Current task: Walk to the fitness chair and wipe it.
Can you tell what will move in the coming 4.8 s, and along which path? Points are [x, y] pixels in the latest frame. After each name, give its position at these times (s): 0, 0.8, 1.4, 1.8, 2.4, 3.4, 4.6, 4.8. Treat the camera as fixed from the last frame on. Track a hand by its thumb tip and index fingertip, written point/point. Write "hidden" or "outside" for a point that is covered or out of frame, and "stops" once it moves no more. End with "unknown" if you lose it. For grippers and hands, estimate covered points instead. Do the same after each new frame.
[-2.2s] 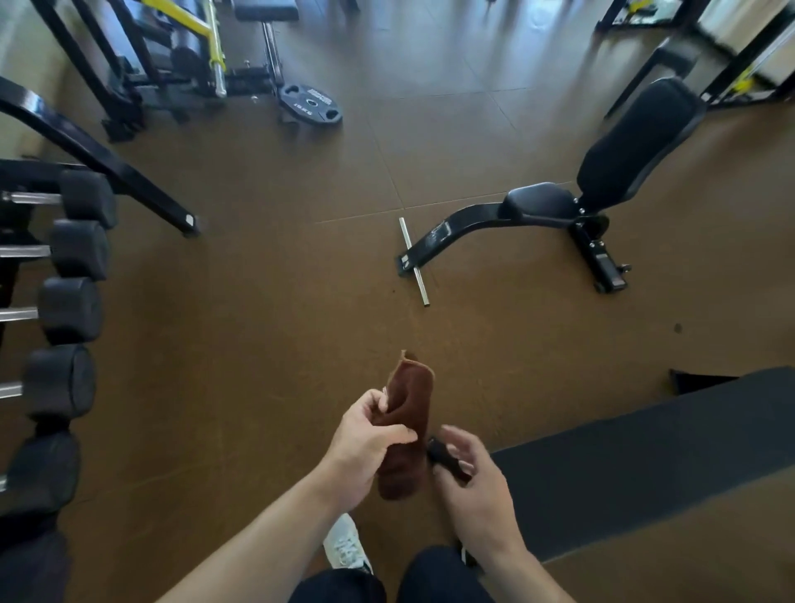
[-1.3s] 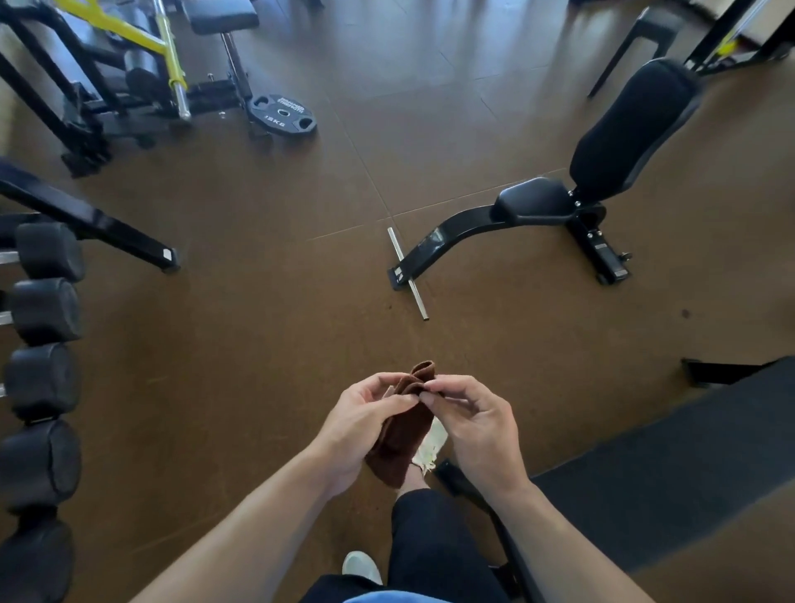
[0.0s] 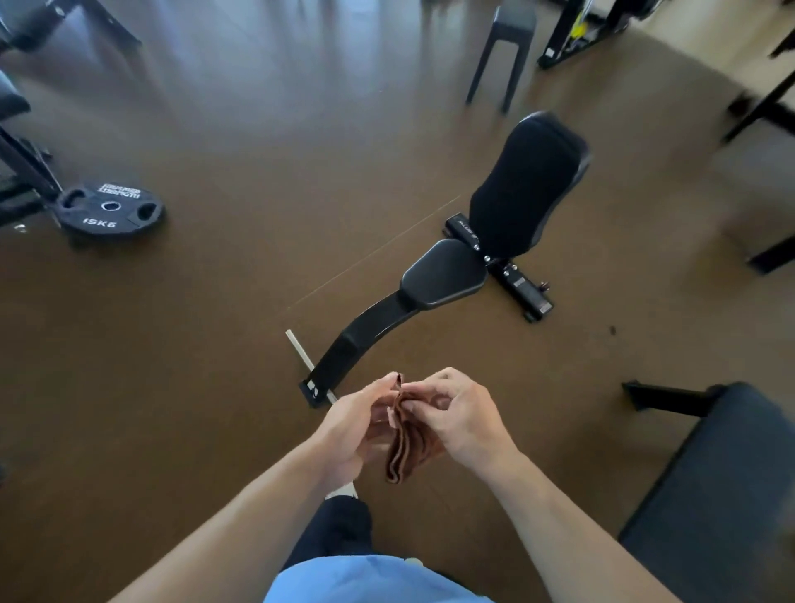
brown towel: [409, 435] [474, 269] [516, 233] [496, 242] [458, 194] [472, 202] [427, 278] [424, 282]
left hand: [397, 378]/[416, 406] [391, 266]/[392, 262] [460, 233]/[452, 241] [447, 213]/[441, 222] [452, 188]/[454, 190] [464, 207]/[453, 215] [407, 261]/[397, 246] [414, 276]/[399, 262]
right hand: [406, 403]/[402, 388] [545, 247]/[543, 244] [581, 210]/[577, 213] [549, 209]/[543, 214] [470, 195]/[472, 193] [493, 193]/[492, 189] [463, 277]/[472, 281] [434, 277]/[455, 285]

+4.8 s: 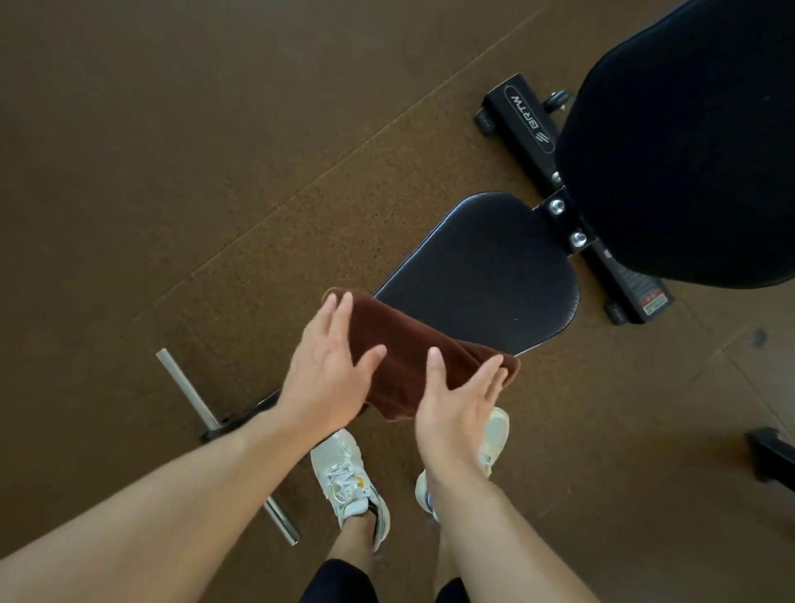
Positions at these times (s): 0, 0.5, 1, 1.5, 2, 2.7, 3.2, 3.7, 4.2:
brown towel: [410, 357] [431, 273] [428, 294] [428, 273] [490, 262] [541, 248] [431, 276] [411, 347] [543, 287]
left hand: [383, 342]/[345, 286] [408, 281]/[382, 273] [398, 328]/[370, 280] [418, 265]/[396, 249] [520, 277]/[505, 222] [361, 365]/[332, 311] [317, 360]/[297, 318] [352, 350]/[351, 300] [476, 386]/[467, 257]
right hand: [438, 348]/[495, 350] [412, 251]/[425, 209] [408, 301]/[429, 263] [418, 239]/[415, 221] [532, 248]/[553, 217] [505, 302]/[515, 268] [381, 256]/[418, 225] [363, 383]/[365, 339] [563, 258]/[584, 268]

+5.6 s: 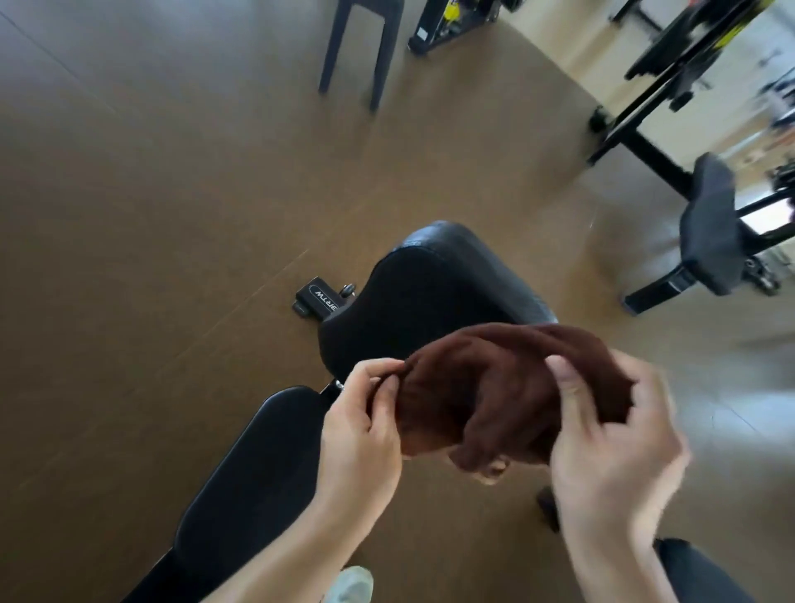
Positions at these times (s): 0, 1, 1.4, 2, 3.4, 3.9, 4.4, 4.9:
brown towel: [503, 392] [425, 302] [347, 355] [376, 324] [436, 296] [346, 359] [402, 407] [492, 315]
left hand: [390, 377]/[414, 369] [416, 331]/[382, 318] [311, 398]/[283, 376] [338, 359]/[316, 309] [420, 329]/[380, 314] [334, 448]/[295, 432] [385, 479]/[348, 449] [481, 342]/[439, 307]
right hand: [559, 356]/[587, 352] [366, 276]/[389, 255] [324, 353]/[312, 337] [355, 323]/[334, 294] [378, 302]/[376, 298] [339, 373]/[318, 351] [419, 441]/[399, 419] [466, 331]/[471, 227]

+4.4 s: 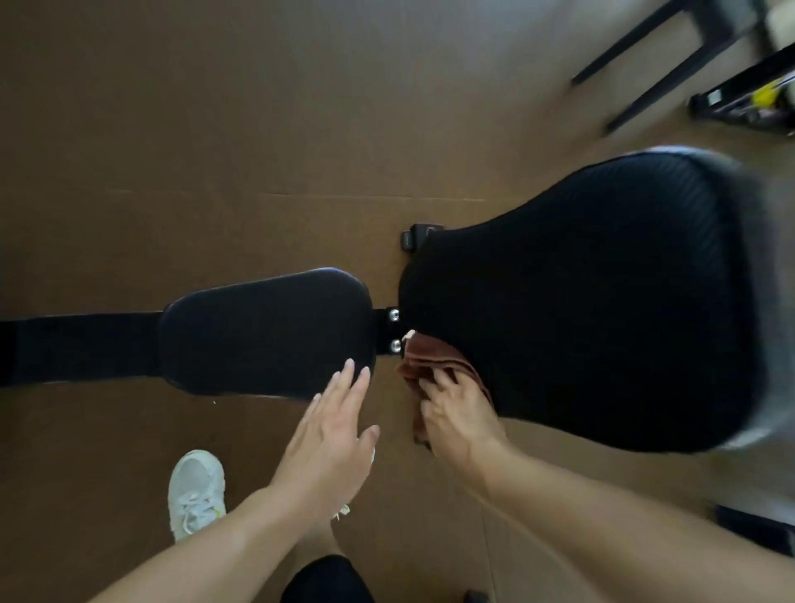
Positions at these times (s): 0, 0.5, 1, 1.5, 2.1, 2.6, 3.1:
brown towel: [437, 377] [709, 314] [615, 263] [469, 330] [422, 287] [512, 384] [704, 339]
left hand: [375, 417]/[364, 358] [645, 344]/[620, 264] [552, 249]/[495, 234] [471, 383]/[434, 357] [388, 408]/[358, 389] [457, 491]/[423, 419] [651, 415]/[544, 368]
right hand: [429, 421]/[425, 386] [643, 311]/outside [565, 170]/[572, 179] [456, 371]/[431, 329] [407, 320]/[398, 277] [505, 451]/[468, 393] [662, 350]/[713, 238]

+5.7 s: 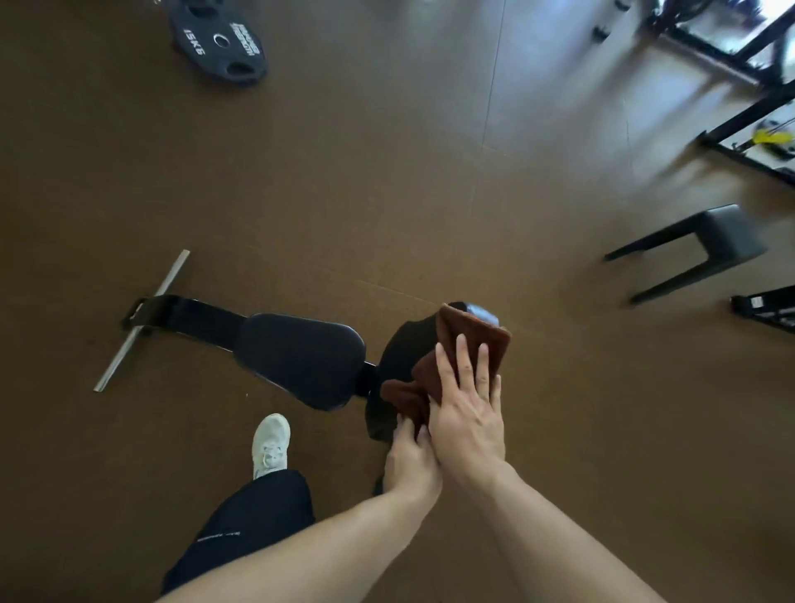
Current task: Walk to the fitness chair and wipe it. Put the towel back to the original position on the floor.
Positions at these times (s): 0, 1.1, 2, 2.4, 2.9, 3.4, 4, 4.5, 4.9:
brown towel: [453, 361] [437, 351] outside outside outside hidden hidden hidden hidden
left hand: [429, 417]/[430, 407] [387, 345]/[383, 345] outside outside outside unknown
right hand: [437, 392]/[448, 342] [432, 300]/[425, 289] outside outside outside unknown

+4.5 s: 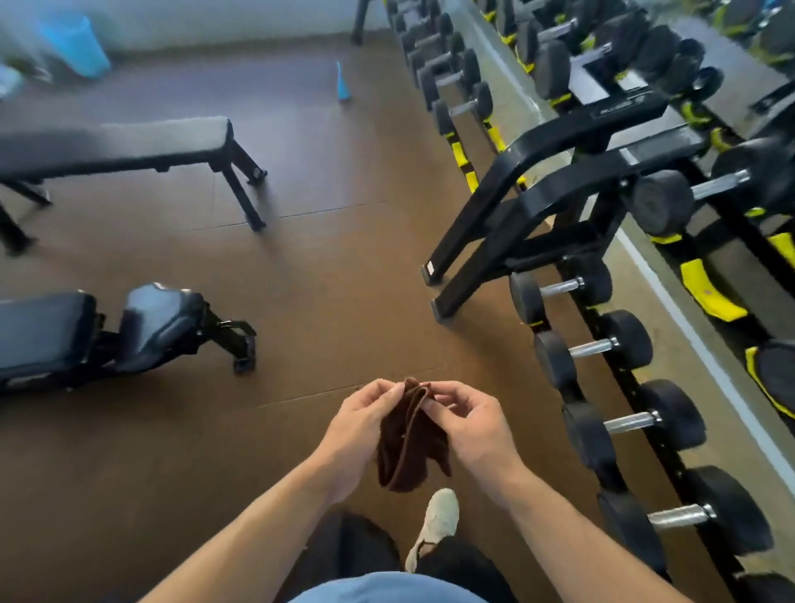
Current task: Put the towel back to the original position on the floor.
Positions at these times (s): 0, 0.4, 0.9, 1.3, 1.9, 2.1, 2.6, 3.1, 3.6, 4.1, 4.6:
brown towel: [411, 435] [366, 253] [328, 118] [330, 36] outside outside outside outside [339, 39] [342, 59] [345, 66]
left hand: [403, 386]/[414, 403] [353, 220]/[362, 228] [327, 124]/[330, 106] [314, 34]/[320, 45] outside outside outside outside [322, 39]/[320, 38] [326, 59]/[324, 60] [326, 61]/[322, 62]
right hand: [425, 399]/[421, 391] [370, 230]/[359, 226] [341, 109]/[337, 105] [341, 21]/[339, 20] outside outside outside outside [352, 39]/[357, 42] [355, 59]/[359, 62] [358, 60]/[360, 67]

